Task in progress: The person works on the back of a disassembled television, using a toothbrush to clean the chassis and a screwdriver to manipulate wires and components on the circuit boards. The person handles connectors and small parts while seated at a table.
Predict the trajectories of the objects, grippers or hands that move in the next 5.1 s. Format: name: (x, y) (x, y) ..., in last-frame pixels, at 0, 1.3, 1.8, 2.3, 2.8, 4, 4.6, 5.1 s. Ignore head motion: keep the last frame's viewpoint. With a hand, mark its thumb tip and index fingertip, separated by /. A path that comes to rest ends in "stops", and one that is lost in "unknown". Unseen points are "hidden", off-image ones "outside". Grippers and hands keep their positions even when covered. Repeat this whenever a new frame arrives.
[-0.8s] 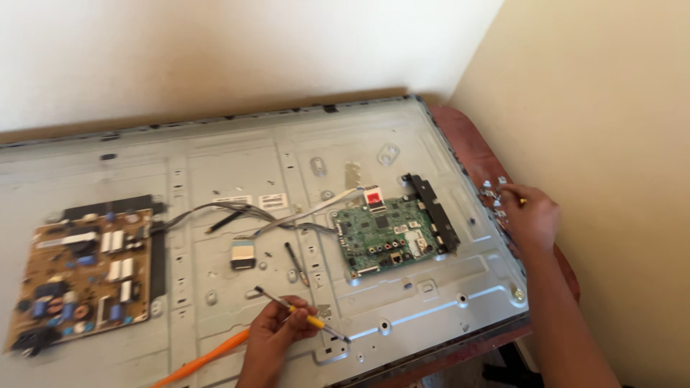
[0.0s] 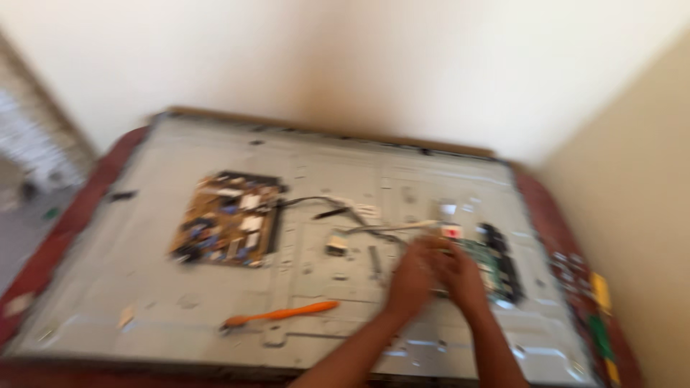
small yellow-handled screwdriver: (442, 250) (442, 217) (439, 219) (431, 217) (426, 223) (427, 220) stops
left hand: (436, 259)/(439, 243) (430, 293)/(422, 266) (428, 292)/(422, 265) (432, 227)/(423, 198) (443, 211)/(438, 204) (443, 215)/(448, 203) (432, 217)/(432, 211) (436, 215)/(430, 208)
right hand: (437, 258)/(431, 242) (430, 232)/(430, 222) (428, 232)/(429, 224) (417, 233)/(422, 222) (413, 231)/(419, 225) (414, 232)/(423, 218) (412, 233)/(420, 220) (413, 232)/(419, 223)

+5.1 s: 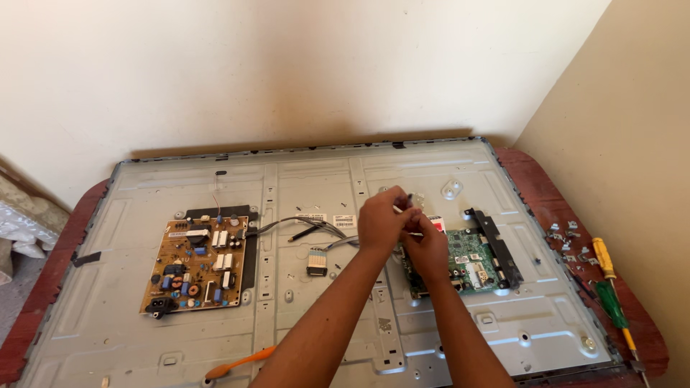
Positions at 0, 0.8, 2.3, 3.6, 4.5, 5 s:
small yellow-handled screwdriver: (408, 213) (413, 214) (370, 303) (365, 327) (510, 246) (505, 250)
left hand: (419, 209)/(412, 202) (423, 215)/(417, 212) (362, 291)/(367, 294) (362, 318)/(366, 312) (446, 298)/(456, 267) (439, 291)/(452, 268)
right hand: (401, 230)/(405, 219) (402, 231)/(406, 221) (390, 230)/(400, 230) (556, 250)/(556, 246) (502, 259)/(502, 251) (498, 263)/(497, 254)

